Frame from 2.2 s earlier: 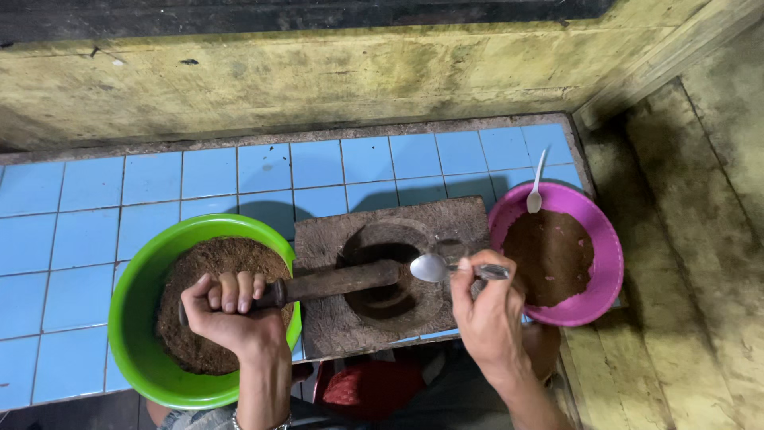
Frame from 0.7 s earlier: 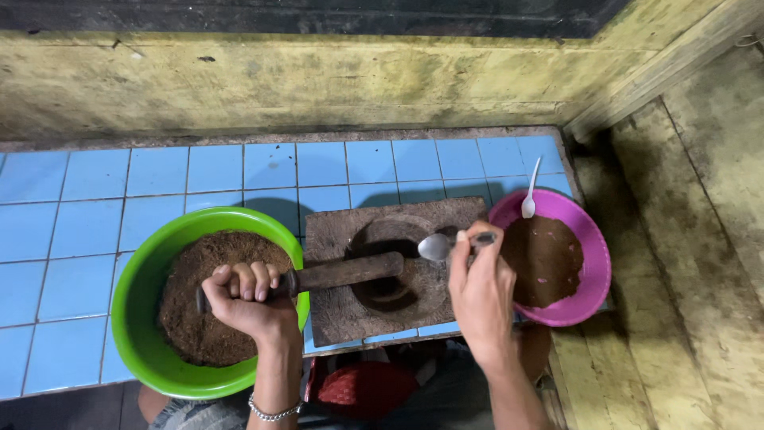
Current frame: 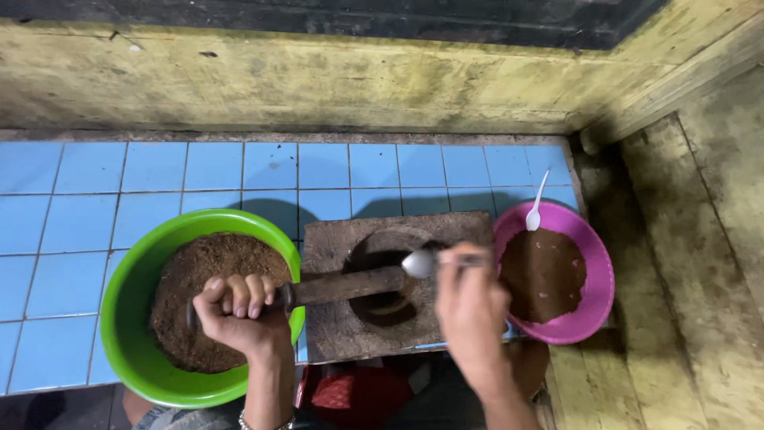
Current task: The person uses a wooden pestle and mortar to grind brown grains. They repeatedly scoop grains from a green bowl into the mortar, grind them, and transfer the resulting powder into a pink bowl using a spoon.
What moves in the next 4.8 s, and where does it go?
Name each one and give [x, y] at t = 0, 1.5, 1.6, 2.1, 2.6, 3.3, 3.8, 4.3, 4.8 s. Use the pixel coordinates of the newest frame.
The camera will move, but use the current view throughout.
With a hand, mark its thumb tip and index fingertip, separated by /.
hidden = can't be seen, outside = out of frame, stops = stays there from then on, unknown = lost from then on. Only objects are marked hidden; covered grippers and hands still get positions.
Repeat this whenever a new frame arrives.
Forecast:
metal spoon: [443, 262] [412, 250] [413, 249] [426, 269] [413, 266] [431, 282] [450, 279] [455, 269] [459, 273]
left hand: [222, 286]/[229, 312] [221, 271]/[225, 306] [221, 271]/[224, 304] [222, 273]/[225, 306] [221, 271]/[225, 304] [222, 280]/[231, 305] [221, 275]/[226, 305] [186, 254]/[208, 286] [196, 254]/[219, 281]
right hand: [449, 261]/[449, 259] [416, 257]/[415, 234] [419, 255]/[420, 233] [431, 263]/[439, 240] [413, 258]/[424, 235] [439, 273]/[436, 267] [455, 276]/[458, 281] [458, 261]/[465, 261] [468, 266]/[475, 267]

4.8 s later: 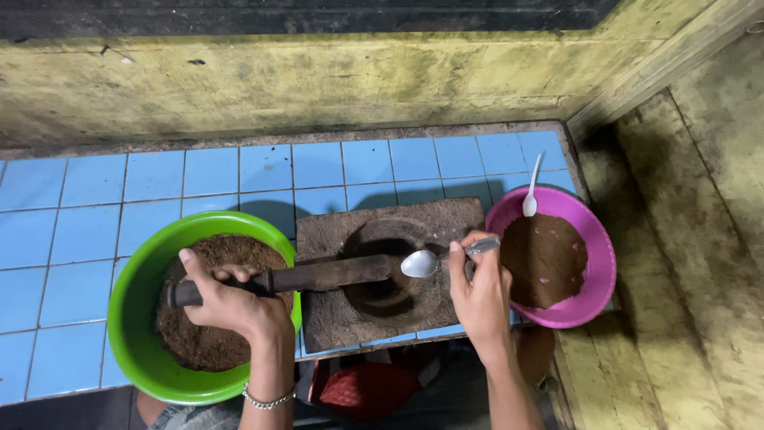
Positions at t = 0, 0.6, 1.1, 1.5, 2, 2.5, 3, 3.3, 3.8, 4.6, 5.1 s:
dark wooden pestle: [284, 279] [284, 273] [303, 286] [285, 281] [281, 284] [281, 285] [284, 283] [282, 284] [283, 283] [281, 283] [291, 282]
metal spoon: [448, 254] [450, 256] [462, 260] [446, 256] [419, 272] [422, 263] [432, 263] [434, 256] [438, 253] [458, 249] [413, 258]
left hand: [185, 249]/[209, 274] [171, 245]/[197, 261] [184, 274]/[217, 287] [154, 272]/[195, 288] [167, 274]/[201, 295] [169, 275]/[199, 299] [174, 269]/[201, 293] [175, 268]/[199, 291] [177, 266]/[202, 291] [176, 266]/[199, 291] [183, 265]/[195, 280]
right hand: [456, 247]/[463, 248] [461, 247]/[470, 248] [469, 254]/[479, 255] [452, 252]/[461, 258] [424, 267]/[427, 272] [429, 260]/[427, 265] [438, 260]/[437, 263] [442, 251]/[442, 250] [448, 249]/[448, 250] [467, 243]/[474, 249] [415, 255]/[414, 256]

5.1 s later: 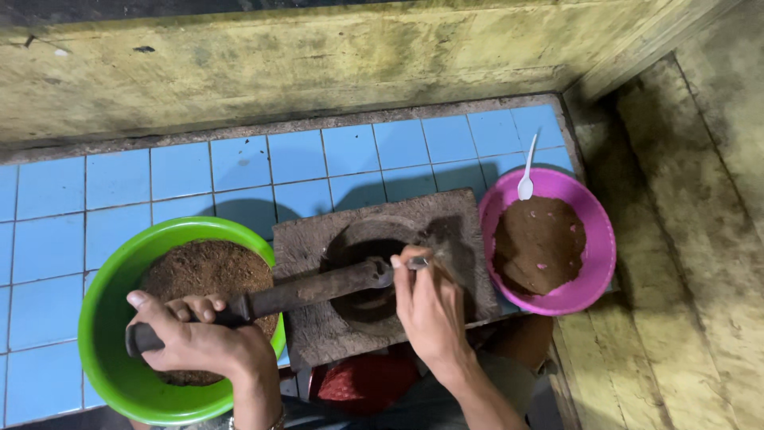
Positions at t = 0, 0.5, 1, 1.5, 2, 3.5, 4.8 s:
metal spoon: [399, 268] [438, 244] [438, 231] [418, 240] [417, 246] [454, 276] [425, 249]
left hand: [135, 298]/[153, 312] [142, 290]/[178, 311] [137, 290]/[178, 315] [140, 290]/[181, 315] [138, 293]/[182, 320] [136, 283]/[177, 308] [133, 293]/[180, 319]
right hand: [400, 263]/[400, 265] [438, 245]/[445, 241] [432, 224]/[448, 222] [414, 236]/[424, 239] [417, 247]/[419, 240] [460, 268]/[468, 269] [434, 237]/[430, 235]

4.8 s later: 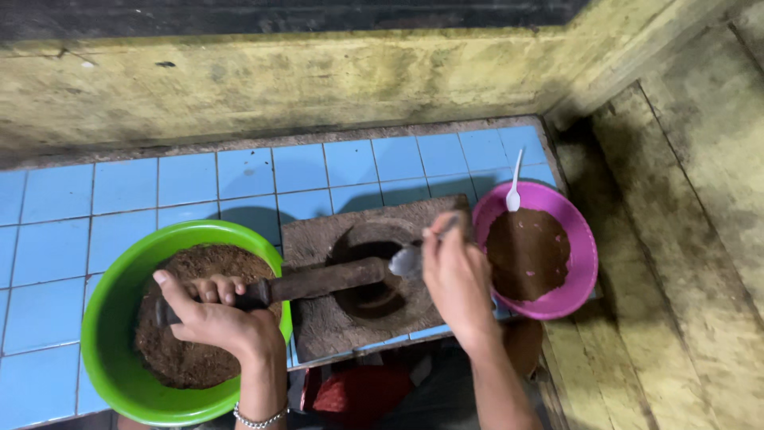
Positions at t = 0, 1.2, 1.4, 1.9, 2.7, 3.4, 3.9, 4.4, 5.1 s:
metal spoon: [425, 245] [406, 253] [425, 245] [403, 258] [434, 247] [443, 251] [441, 256] [414, 261] [408, 268]
left hand: [159, 277]/[199, 304] [161, 279]/[200, 307] [161, 276]/[198, 306] [161, 277]/[199, 305] [163, 297]/[190, 288] [152, 275]/[195, 295] [158, 279]/[205, 305] [169, 277]/[206, 304] [168, 280]/[204, 311]
right hand: [433, 234]/[430, 232] [411, 245]/[410, 254] [434, 240]/[437, 243] [403, 249]/[403, 252] [436, 238]/[448, 240] [449, 241]/[457, 244] [447, 249]/[450, 252] [413, 256]/[423, 266] [409, 260]/[411, 266]

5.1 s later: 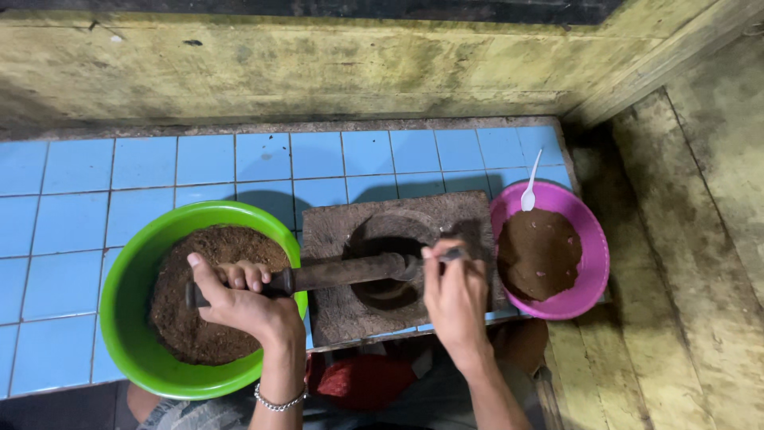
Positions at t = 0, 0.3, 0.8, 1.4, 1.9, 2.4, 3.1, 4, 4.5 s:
dark wooden pestle: [300, 278] [300, 278] [297, 280] [297, 280] [296, 281] [298, 282] [299, 281] [299, 265] [285, 268]
metal spoon: [427, 263] [427, 266] [450, 269] [420, 249] [428, 261] [437, 256] [453, 252] [445, 256] [419, 265]
left hand: [195, 259]/[228, 291] [195, 259]/[229, 290] [196, 258]/[227, 289] [192, 255]/[226, 287] [189, 256]/[225, 288] [193, 256]/[226, 288] [197, 257]/[223, 284] [178, 261]/[205, 284] [174, 280]/[208, 292]
right hand: [429, 255]/[431, 260] [435, 259]/[437, 266] [457, 260]/[461, 267] [424, 248]/[433, 231] [427, 252]/[435, 259] [435, 243]/[447, 246] [450, 237]/[462, 249] [453, 257]/[444, 260] [435, 282]/[423, 264]

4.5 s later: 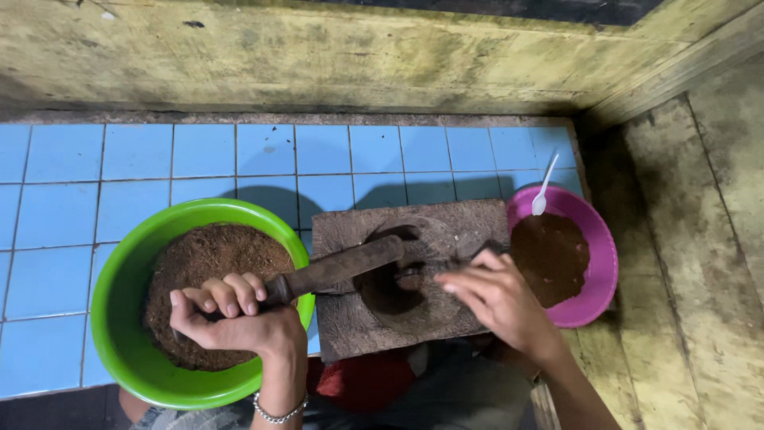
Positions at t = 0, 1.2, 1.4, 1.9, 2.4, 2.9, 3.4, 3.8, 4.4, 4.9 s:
metal spoon: [434, 277] [431, 283] [419, 263] [419, 287] [426, 282] [430, 316] [421, 285] [395, 283] [423, 269] [432, 268]
right hand: [451, 295]/[438, 276] [449, 293]/[434, 286] [441, 281]/[428, 276] [436, 301]/[426, 288] [441, 296]/[432, 279] [446, 331]/[437, 313] [435, 301]/[426, 286] [415, 324]/[386, 305] [439, 287]/[423, 279] [449, 286]/[435, 280]

